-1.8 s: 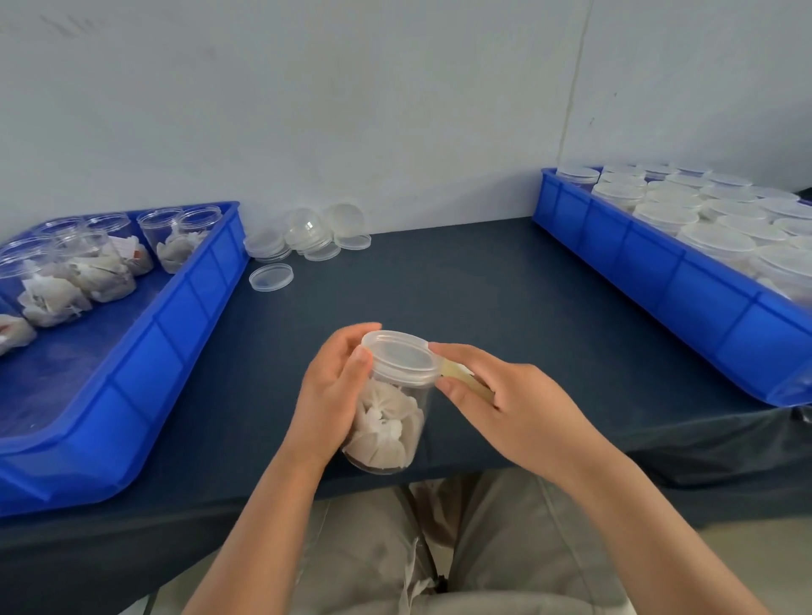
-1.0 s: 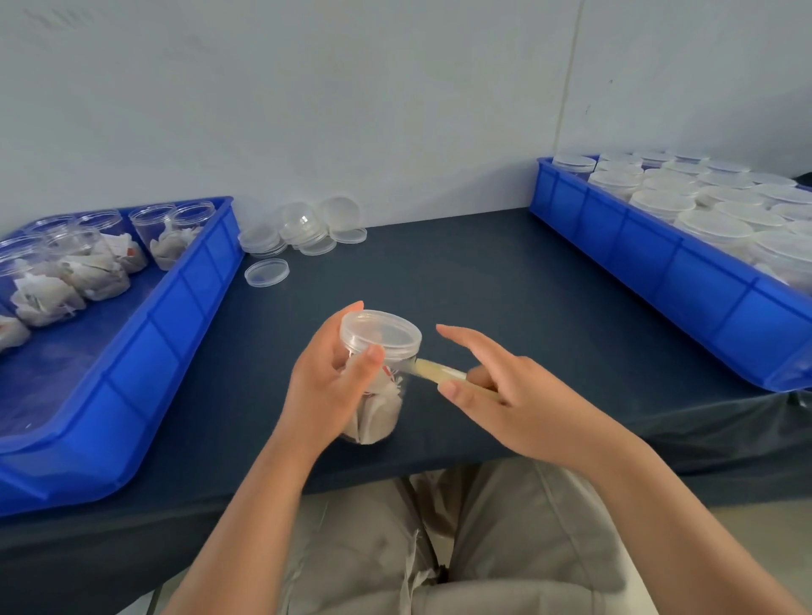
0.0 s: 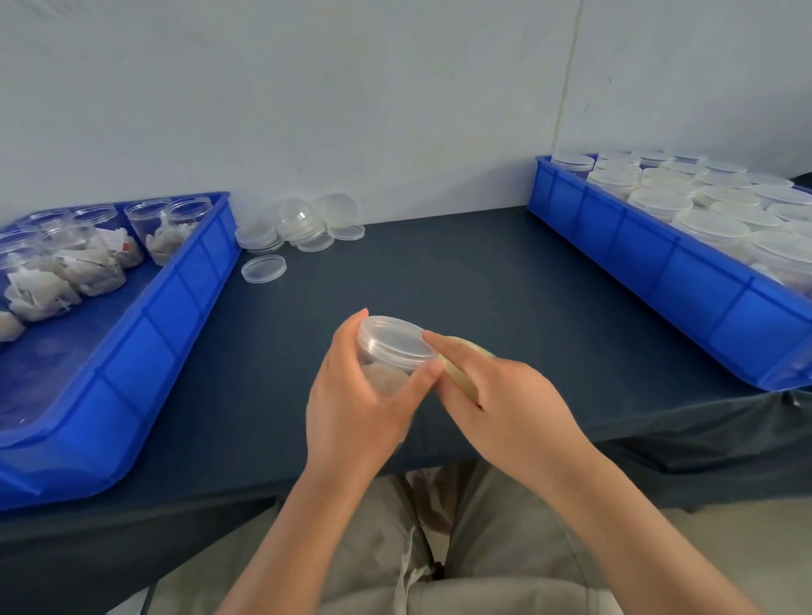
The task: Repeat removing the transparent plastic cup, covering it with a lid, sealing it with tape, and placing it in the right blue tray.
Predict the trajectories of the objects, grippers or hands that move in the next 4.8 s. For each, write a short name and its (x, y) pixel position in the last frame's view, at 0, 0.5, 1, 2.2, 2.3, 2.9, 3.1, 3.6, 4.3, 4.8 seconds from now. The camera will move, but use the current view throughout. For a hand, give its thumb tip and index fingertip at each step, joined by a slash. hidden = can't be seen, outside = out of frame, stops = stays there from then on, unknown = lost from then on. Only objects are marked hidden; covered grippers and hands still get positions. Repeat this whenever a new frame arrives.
clear plastic cup with lid and white packets: (387, 378) (375, 387) (399, 398) (395, 398) (395, 395) (393, 383) (381, 381) (387, 387) (404, 386) (415, 376)
yellowish tape roll: (467, 369) (455, 373) (474, 357) (476, 356) (480, 357) (468, 362) (467, 369) (470, 358) (479, 360) (523, 358)
left hand: (440, 363)/(371, 308) (372, 345)/(375, 315) (378, 339)/(395, 323) (424, 380)/(415, 346) (417, 369)/(411, 334) (434, 386)/(389, 323) (401, 366)/(376, 321) (404, 369)/(389, 306) (448, 375)/(396, 335) (456, 376)/(409, 333)
right hand: (435, 371)/(426, 329) (442, 378)/(428, 336) (438, 374)/(426, 332) (442, 385)/(426, 329) (443, 382)/(428, 331) (423, 381)/(422, 324) (452, 384)/(450, 340) (456, 372)/(446, 382) (451, 362)/(451, 376) (466, 350)/(459, 364)

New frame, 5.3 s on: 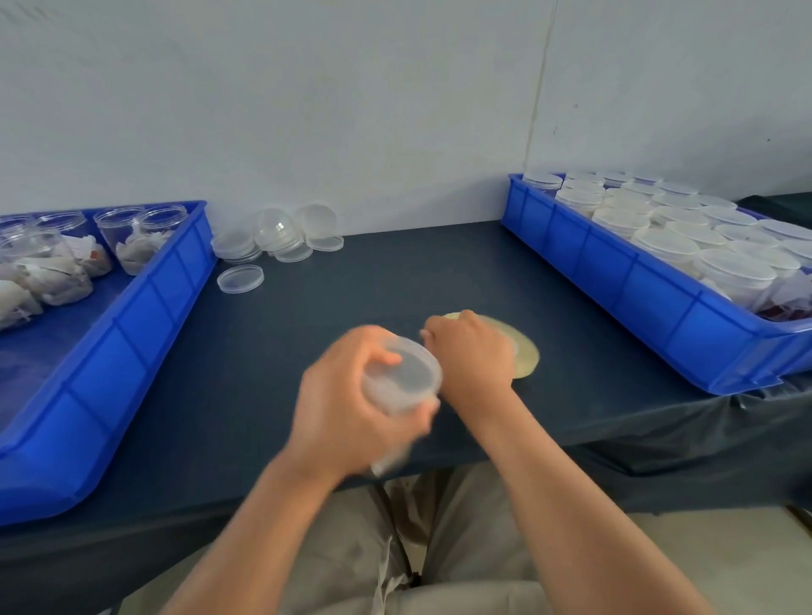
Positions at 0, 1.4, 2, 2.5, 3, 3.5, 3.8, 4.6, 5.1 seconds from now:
clear plastic cup with lid and white packets: (397, 399) (389, 420) (386, 392) (389, 399) (704, 204) (789, 254) (739, 281) (734, 277) hidden
yellowish tape roll: (497, 346) (467, 366) stops
left hand: (432, 399)/(391, 355) (387, 359)/(382, 343) (407, 381)/(371, 319) (354, 366)/(368, 326) (321, 365)/(363, 365) (333, 370)/(363, 370) (354, 379)/(378, 379) (373, 392)/(385, 393) (362, 386)/(378, 399)
right hand: (434, 329)/(435, 346) (416, 371)/(393, 338) (409, 377)/(403, 346) (360, 433)/(385, 339) (694, 188)/(766, 124) (767, 240)/(796, 227) (719, 307)/(747, 256) (716, 297)/(722, 248) (604, 196)/(629, 231)

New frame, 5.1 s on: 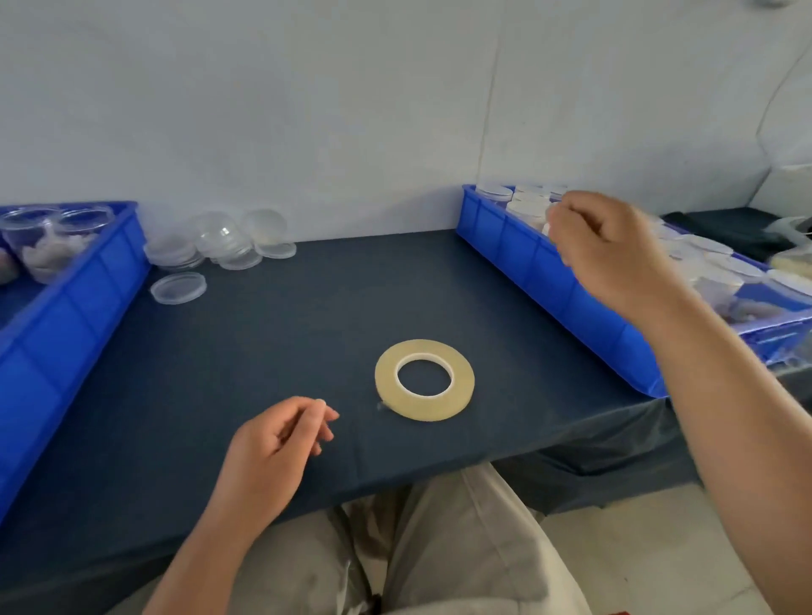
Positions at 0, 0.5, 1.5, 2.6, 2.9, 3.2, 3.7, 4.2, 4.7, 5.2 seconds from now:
clear plastic cup with white packets: (69, 242) (69, 242) (82, 235) (284, 354) (289, 371) (289, 370) (289, 362) (289, 371) (292, 379) (301, 382)
translucent round lid: (178, 288) (178, 288) (178, 288) (178, 288) (178, 288) (181, 286) (208, 303) (231, 283) (273, 342) (299, 340)
left hand: (314, 406)/(332, 419) (300, 397)/(295, 440) (53, 266)/(67, 208) (273, 373)/(250, 368) (262, 356)/(268, 330) (205, 305)/(193, 294) (231, 310)/(195, 319) (237, 251)/(243, 266) (311, 365)/(275, 313) (352, 351)/(318, 285)
right hand: (554, 212)/(577, 247) (309, 409)/(341, 431) (297, 421)/(340, 434) (274, 416)/(313, 361) (257, 411)/(296, 339) (257, 411)/(301, 338) (258, 412)/(298, 338) (254, 413)/(298, 337) (254, 413)/(290, 338) (252, 412)/(287, 341)

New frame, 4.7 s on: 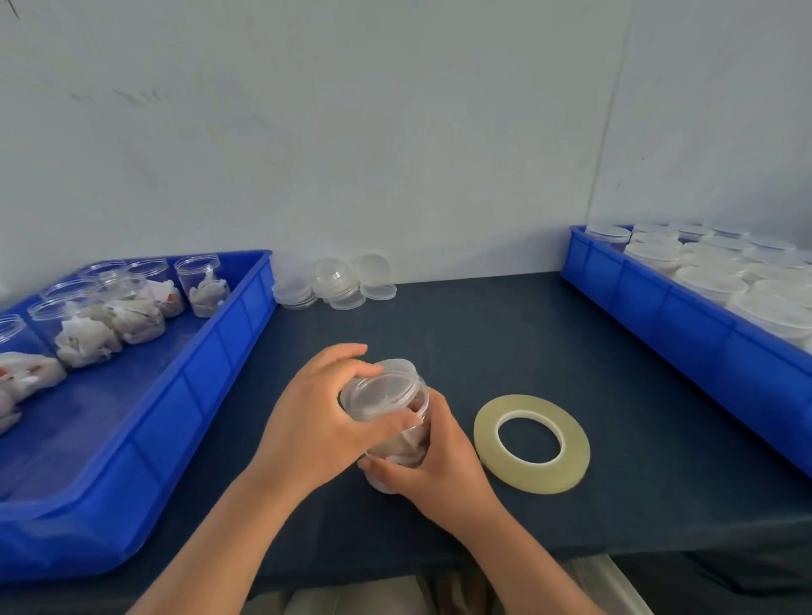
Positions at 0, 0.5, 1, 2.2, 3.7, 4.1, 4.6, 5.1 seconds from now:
yellowish tape roll: (530, 441) (530, 441) (530, 441) (530, 441) (530, 441) (529, 443) (523, 432) (504, 446)
clear plastic cup with white packets: (396, 429) (408, 434) (404, 441) (405, 452) (395, 468) (404, 471) (428, 477) (428, 477)
translucent round lid: (381, 389) (405, 389) (416, 397) (402, 407) (401, 409) (404, 404) (400, 404) (395, 404)
left hand: (418, 420)/(385, 362) (459, 409)/(425, 335) (455, 406)/(418, 378) (429, 425)/(437, 371) (434, 419)/(429, 376) (435, 418)/(433, 382) (481, 420)/(456, 381) (462, 423)/(461, 421)
right hand: (360, 460)/(396, 387) (358, 459)/(393, 389) (363, 464)/(380, 414) (362, 472)/(384, 408) (359, 484)/(391, 408) (504, 482)/(525, 459) (514, 457)/(538, 464) (496, 462)/(502, 417)

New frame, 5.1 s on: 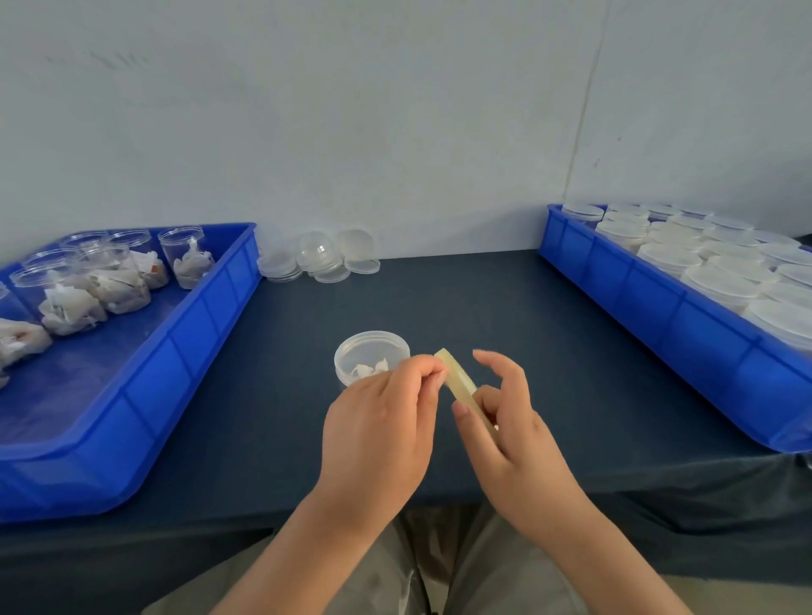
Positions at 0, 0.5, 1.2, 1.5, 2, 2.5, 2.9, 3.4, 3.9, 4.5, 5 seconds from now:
yellowish tape roll: (469, 394) (455, 390) (452, 397) (471, 411) (486, 419) (486, 425) (487, 418) (482, 407) (478, 421) (481, 403) (485, 413)
clear plastic cup with white packets: (373, 375) (373, 375) (375, 393) (407, 422) (423, 424) (420, 425) (412, 422) (413, 434) (416, 422) (407, 427) (423, 412)
translucent round lid: (372, 356) (372, 356) (372, 358) (410, 369) (418, 373) (418, 374) (414, 369) (424, 382) (419, 380) (413, 379) (425, 375)
left hand: (430, 371)/(431, 373) (433, 389)/(430, 391) (410, 390)/(345, 344) (406, 393)/(382, 334) (454, 415)/(404, 356) (424, 394)/(405, 359) (410, 386)/(401, 356) (408, 371)/(417, 357) (449, 397)/(399, 342) (394, 361)/(402, 344) (444, 384)/(410, 336)
right hand: (461, 407)/(468, 369) (456, 403)/(437, 377) (455, 404)/(444, 416) (457, 403)/(448, 417) (462, 404)/(453, 424) (453, 404)/(442, 412) (469, 408)/(444, 392) (463, 401)/(447, 364) (456, 408)/(445, 368) (465, 410)/(453, 366) (460, 408)/(454, 378)

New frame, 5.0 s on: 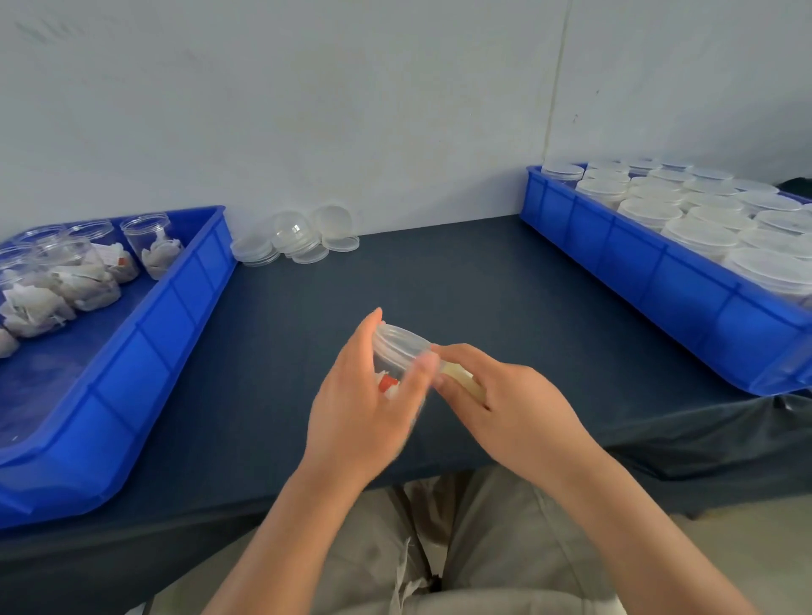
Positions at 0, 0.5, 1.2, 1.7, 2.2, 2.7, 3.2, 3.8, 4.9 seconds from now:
yellowish tape roll: (466, 380) (460, 368) (452, 380) (455, 381) (458, 382) (455, 380) (455, 383) (444, 382) (533, 371)
clear plastic cup with white packets: (393, 383) (376, 396) (376, 386) (377, 406) (388, 396) (373, 400) (385, 402) (371, 399) (395, 402)
translucent round lid: (405, 347) (388, 349) (386, 355) (391, 359) (394, 350) (383, 355) (397, 357) (376, 355) (399, 373)
left hand: (423, 355)/(388, 309) (378, 338)/(368, 300) (425, 364)/(372, 303) (371, 338)/(387, 327) (408, 357)/(387, 320) (376, 344)/(381, 322) (431, 392)/(395, 327) (386, 375)/(355, 339) (435, 408)/(387, 355)
right hand: (443, 377)/(436, 349) (450, 375)/(435, 337) (424, 381)/(412, 354) (434, 384)/(420, 340) (432, 382)/(425, 346) (437, 381)/(424, 335) (438, 382)/(423, 345) (432, 393)/(423, 397) (470, 351)/(460, 353)

